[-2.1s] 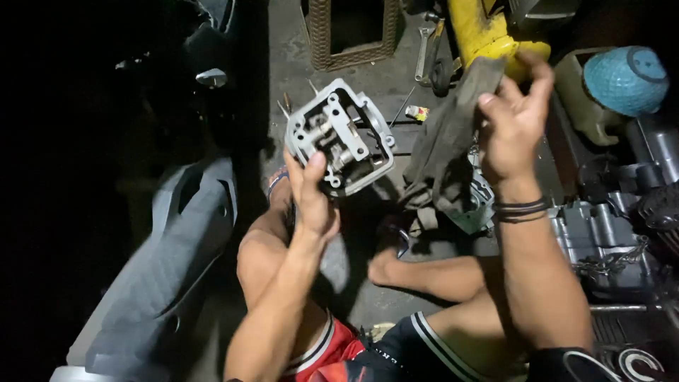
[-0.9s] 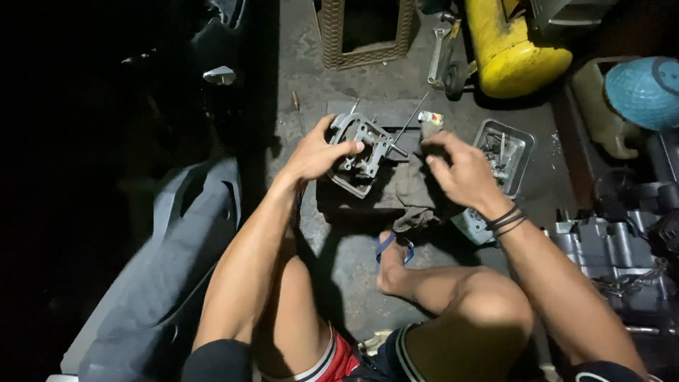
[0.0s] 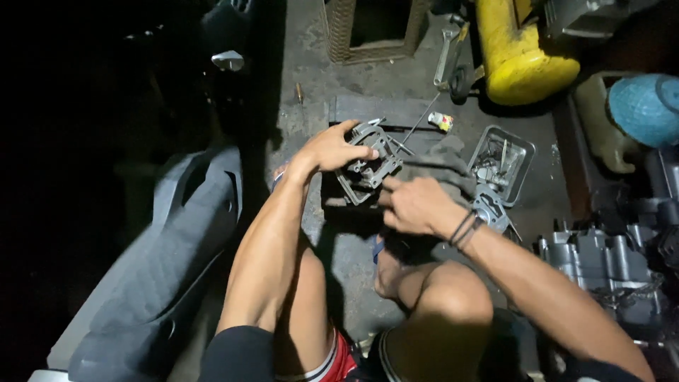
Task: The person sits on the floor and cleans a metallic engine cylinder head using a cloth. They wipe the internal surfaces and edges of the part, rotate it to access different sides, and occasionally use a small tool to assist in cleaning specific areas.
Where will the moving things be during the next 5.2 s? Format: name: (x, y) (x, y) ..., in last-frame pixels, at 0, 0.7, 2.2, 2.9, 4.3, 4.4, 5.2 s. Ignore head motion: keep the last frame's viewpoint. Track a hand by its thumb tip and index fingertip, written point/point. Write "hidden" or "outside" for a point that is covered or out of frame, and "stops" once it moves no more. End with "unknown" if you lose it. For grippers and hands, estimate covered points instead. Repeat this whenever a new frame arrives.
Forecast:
gray cleaning cloth: (437, 170) (439, 183) (436, 193) (434, 188) (439, 167) (443, 166) (443, 178)
right hand: (386, 216)/(398, 207) (390, 204)/(398, 203) (369, 239)/(380, 223) (364, 241)/(368, 233) (412, 195)/(417, 195) (409, 192)/(415, 192) (384, 207)/(395, 199)

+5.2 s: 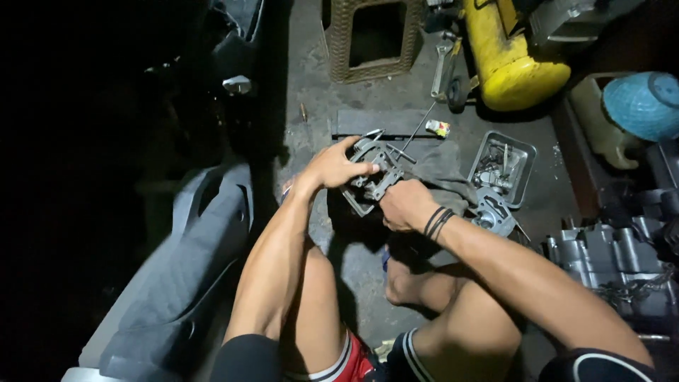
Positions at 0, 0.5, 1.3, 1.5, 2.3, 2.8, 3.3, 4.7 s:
gray cleaning cloth: (440, 183) (430, 182) (425, 189) (427, 188) (428, 164) (430, 159) (425, 156) (430, 162)
right hand: (386, 213)/(396, 205) (377, 233)/(384, 232) (451, 176)/(445, 149) (453, 169)/(450, 144) (406, 197)/(398, 157) (400, 188)/(387, 153) (406, 178)/(384, 157) (412, 205)/(404, 193)

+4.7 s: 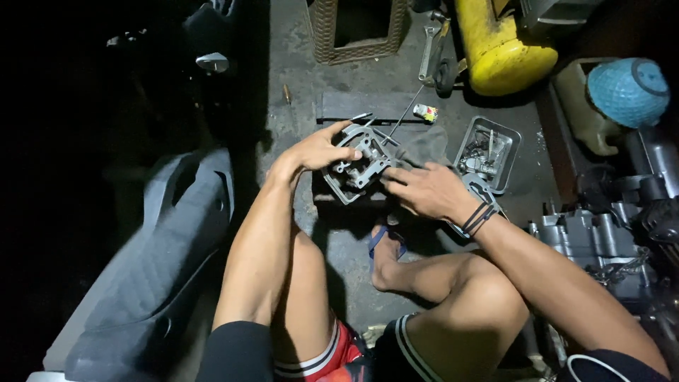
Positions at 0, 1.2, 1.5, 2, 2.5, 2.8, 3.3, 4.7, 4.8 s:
silver engine cylinder head: (356, 162) (366, 164) (368, 163) (353, 162) (352, 161) (351, 161) (352, 161) (381, 137) (382, 136)
gray cleaning cloth: (418, 152) (425, 157) (425, 156) (419, 176) (428, 172) (422, 171) (423, 175) (418, 193) (418, 192)
left hand: (360, 157)/(352, 127) (370, 162)/(359, 127) (369, 162)/(358, 126) (352, 152)/(339, 129) (348, 150)/(335, 130) (347, 152)/(335, 130) (351, 154)/(340, 126) (324, 131)/(365, 127) (326, 129)/(368, 126)
right hand: (398, 197)/(390, 184) (401, 196)/(407, 185) (403, 192)/(405, 186) (449, 175)/(441, 160) (466, 148)/(478, 123) (447, 164)/(453, 125) (458, 162)/(464, 163) (405, 171)/(410, 151) (408, 169)/(417, 159)

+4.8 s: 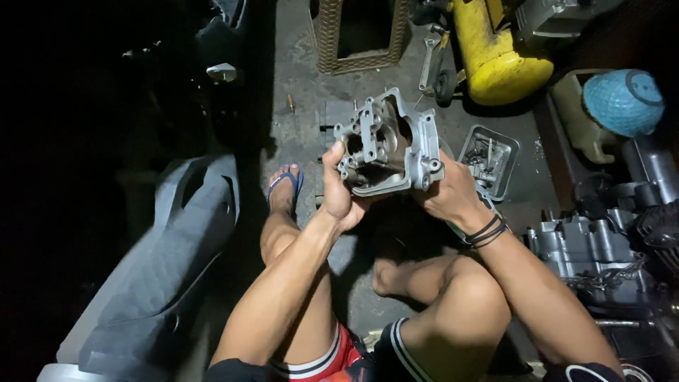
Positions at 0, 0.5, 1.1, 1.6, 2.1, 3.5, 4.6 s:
silver engine cylinder head: (387, 143) (387, 143) (387, 150) (374, 141) (379, 175) (382, 178) (379, 170)
gray cleaning cloth: (422, 197) (443, 164) (444, 164) (439, 182) (429, 164) (439, 170) (427, 176)
left hand: (335, 136)/(374, 135) (346, 145)/(354, 132) (332, 146)/(368, 139) (322, 139)/(355, 131) (371, 164)/(360, 142) (383, 190)/(354, 138) (373, 186)/(347, 132)
right hand: (412, 175)/(421, 166) (402, 175)/(401, 175) (418, 181)/(421, 184) (448, 173)/(454, 175) (432, 172)/(431, 180) (434, 208)/(405, 197) (418, 198)/(425, 188)

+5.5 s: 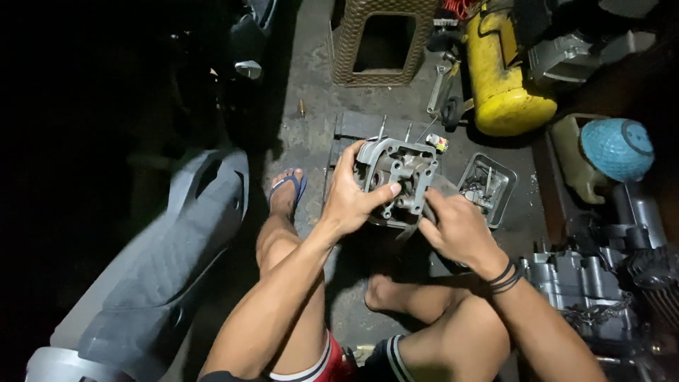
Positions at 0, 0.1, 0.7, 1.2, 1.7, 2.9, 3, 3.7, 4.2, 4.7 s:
silver engine cylinder head: (396, 181) (394, 180) (396, 181) (401, 184) (393, 181) (425, 183) (422, 184) (390, 173) (382, 168) (362, 163)
gray cleaning cloth: (438, 195) (439, 192) (441, 196) (445, 195) (439, 196) (459, 251) (450, 254) (461, 205) (486, 175) (539, 227)
left hand: (400, 192)/(369, 143) (397, 187)/(368, 143) (398, 192)/(368, 142) (402, 201)/(373, 145) (395, 194)/(365, 143) (412, 205)/(423, 225) (402, 206)/(409, 198) (386, 182)/(359, 139) (373, 176)/(347, 138) (351, 168)/(332, 135)
right hand: (424, 223)/(427, 197) (421, 220)/(424, 192) (419, 226)/(426, 204) (422, 230)/(426, 211) (419, 227)/(427, 191) (487, 219)/(460, 205) (478, 226)/(448, 208) (501, 184)/(504, 181) (533, 136)/(549, 111) (623, 220)/(623, 216)

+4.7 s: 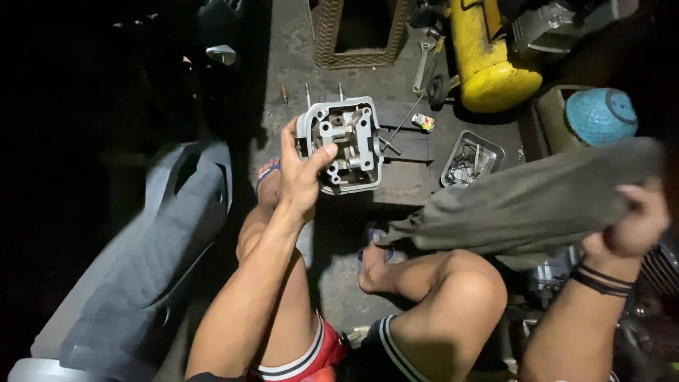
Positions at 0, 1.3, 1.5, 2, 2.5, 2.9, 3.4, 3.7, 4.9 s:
silver engine cylinder head: (341, 146) (356, 156) (368, 159) (365, 175) (365, 171) stops
gray cleaning cloth: (530, 204) (561, 183) (536, 167) (487, 178) (440, 179) (422, 174) (419, 173) (411, 171) (410, 180)
left hand: (328, 152)/(307, 118) (355, 169)/(327, 116) (362, 170)/(351, 116) (363, 177)/(368, 137) (371, 168)/(369, 132) (373, 174)/(374, 135) (379, 177)/(380, 132) (379, 178)/(381, 135) (375, 175)/(375, 135)
right hand: (616, 193)/(616, 189) (574, 192)/(605, 151) (589, 135)/(648, 99) (513, 151)/(558, 124) (442, 182)/(442, 146) (404, 196)/(389, 165) (391, 190)/(391, 169) (412, 190)/(398, 175) (405, 179)/(390, 152)

